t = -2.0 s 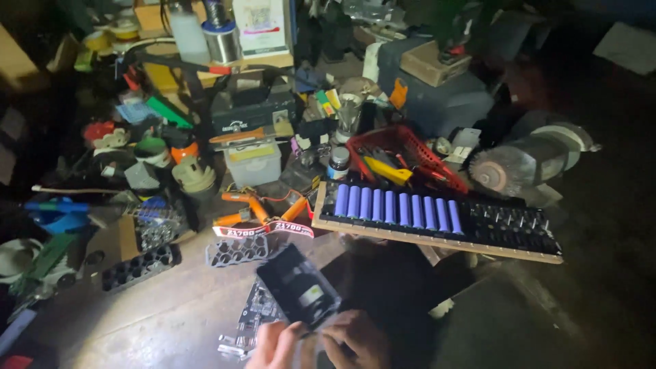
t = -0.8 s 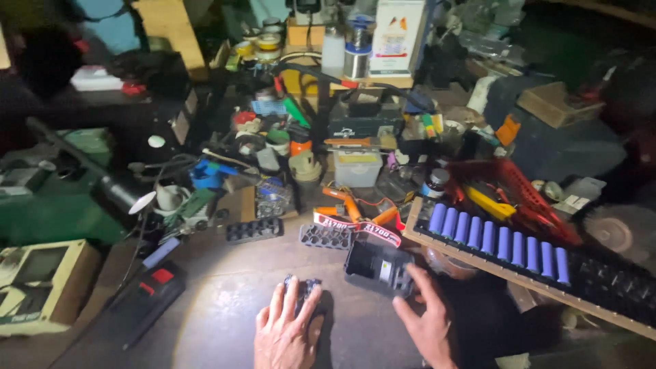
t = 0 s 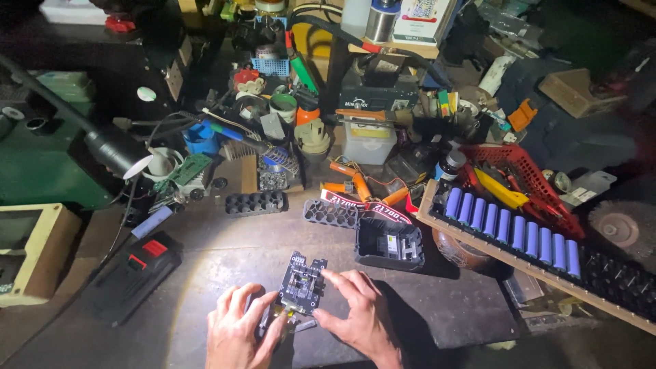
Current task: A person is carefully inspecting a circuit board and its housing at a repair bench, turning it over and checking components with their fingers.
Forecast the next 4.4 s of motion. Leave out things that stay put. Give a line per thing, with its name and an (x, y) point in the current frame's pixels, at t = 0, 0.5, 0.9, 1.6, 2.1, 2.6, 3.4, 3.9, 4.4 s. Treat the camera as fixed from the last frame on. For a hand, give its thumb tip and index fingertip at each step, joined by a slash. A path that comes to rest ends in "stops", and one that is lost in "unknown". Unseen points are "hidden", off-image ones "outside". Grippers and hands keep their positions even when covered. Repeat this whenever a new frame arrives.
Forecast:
black circuit board: (302, 284) (304, 287) (318, 281) (326, 276) (330, 283) (332, 283) (333, 283) (334, 284) (337, 272)
H-shaped nickel strip: hidden hidden hidden hidden hidden (303, 317) (275, 291) (299, 305) (303, 297)
left hand: (284, 317)/(276, 293) (285, 329)/(275, 308) (281, 326)/(275, 315) (287, 324)/(283, 312) (300, 322)/(293, 312) (299, 316)/(297, 290) (279, 295)/(278, 276) (300, 291)/(297, 296) (300, 288)/(296, 289)
right hand: (318, 312)/(324, 271) (310, 297)/(317, 271) (324, 284)/(326, 270) (339, 278)/(339, 265) (345, 279)/(342, 265) (348, 279)/(343, 267) (349, 277)/(343, 266) (352, 274)/(345, 265) (359, 275)/(359, 269)

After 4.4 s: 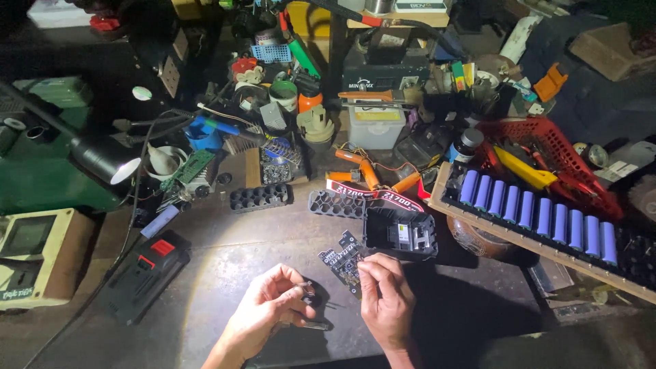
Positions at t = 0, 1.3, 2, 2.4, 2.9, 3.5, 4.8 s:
black circuit board: (347, 263) (348, 266) (344, 267) (342, 267) (340, 268) (340, 269) (336, 273)
H-shaped nickel strip: (308, 293) (324, 285) (323, 282) (318, 280) (313, 277) stops
left hand: (303, 284)/(301, 285) (322, 278)/(318, 279) (321, 277)/(321, 281) (315, 274)/(321, 271) (318, 274)/(318, 264) (318, 271)/(317, 264) (275, 322)/(262, 318)
right hand: (362, 270)/(362, 264) (368, 265)/(368, 263) (361, 262)/(360, 262) (357, 262)/(358, 264) (355, 263)/(356, 264) stops

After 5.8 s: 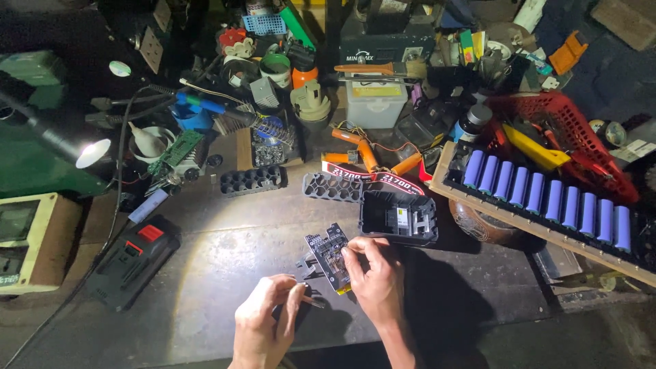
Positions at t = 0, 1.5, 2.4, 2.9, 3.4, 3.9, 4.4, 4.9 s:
H-shaped nickel strip: hidden (273, 307) (314, 294) (321, 288) (326, 286) stops
left hand: (299, 291)/(294, 286) (266, 316)/(273, 297) (307, 297)/(314, 281) (312, 286)/(322, 280) (318, 281)/(324, 281) (321, 275)/(323, 283) (319, 278)/(325, 272) (323, 281)/(326, 272)

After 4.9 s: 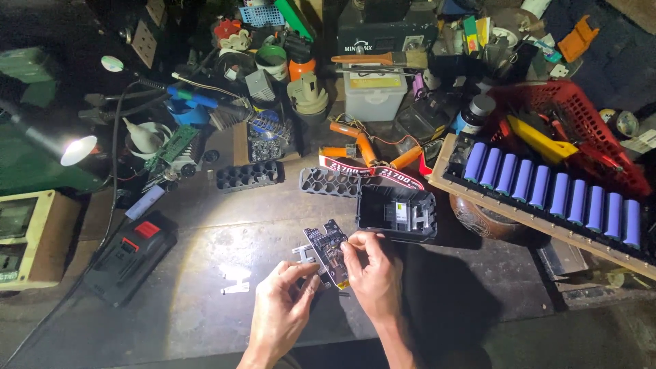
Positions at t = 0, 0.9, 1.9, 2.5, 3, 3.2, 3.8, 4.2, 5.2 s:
left hand: (318, 278)/(322, 268) (330, 295)/(320, 273) (336, 296)/(322, 274) (304, 264)/(300, 247) (298, 267)/(294, 253) (295, 263)/(300, 268) (300, 263)/(304, 268) (295, 262)/(303, 261) (303, 250)/(310, 255)

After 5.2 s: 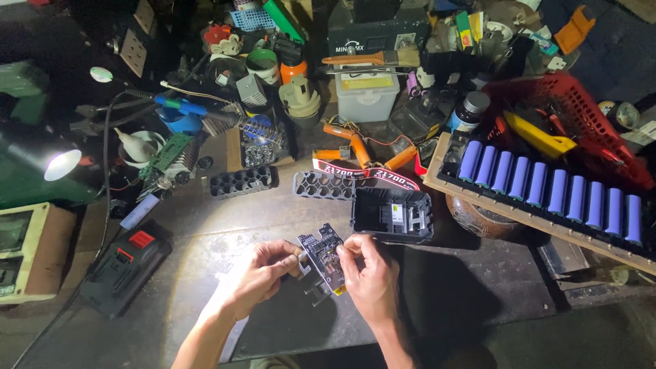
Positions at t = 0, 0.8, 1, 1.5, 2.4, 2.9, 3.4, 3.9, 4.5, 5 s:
H-shaped nickel strip: (317, 292) (316, 293) (316, 292) (316, 292) (316, 294) (317, 293) (315, 292) (315, 302) (315, 307) (334, 330)
left hand: (298, 255)/(305, 260) (297, 259)/(303, 257) (300, 260)/(302, 255) (309, 282)/(296, 256) (310, 281)/(298, 260) (311, 281)/(298, 260) (323, 308)/(304, 290) (326, 309)/(317, 292) (313, 329)/(316, 291) (352, 336)/(329, 318)

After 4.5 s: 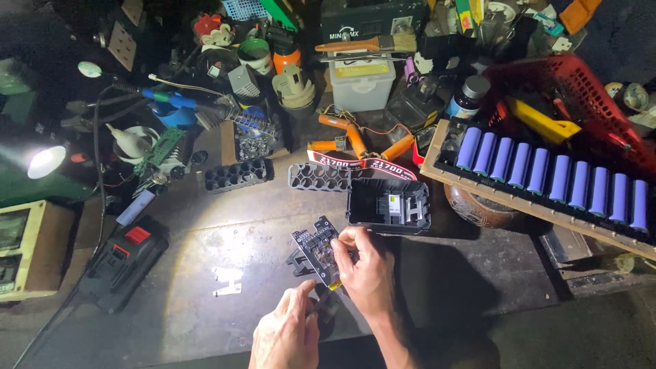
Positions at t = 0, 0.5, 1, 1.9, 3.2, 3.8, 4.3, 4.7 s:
H-shaped nickel strip: (313, 299) (331, 322) (331, 328) (332, 326) (329, 328) (318, 292) (313, 286) (313, 284)
left hand: (311, 321)/(313, 283) (350, 328)/(326, 310) (318, 354)/(328, 321) (324, 334)/(312, 344) (325, 341)/(328, 319) (322, 305)/(310, 284) (322, 300)/(309, 279) (324, 297)/(309, 276)

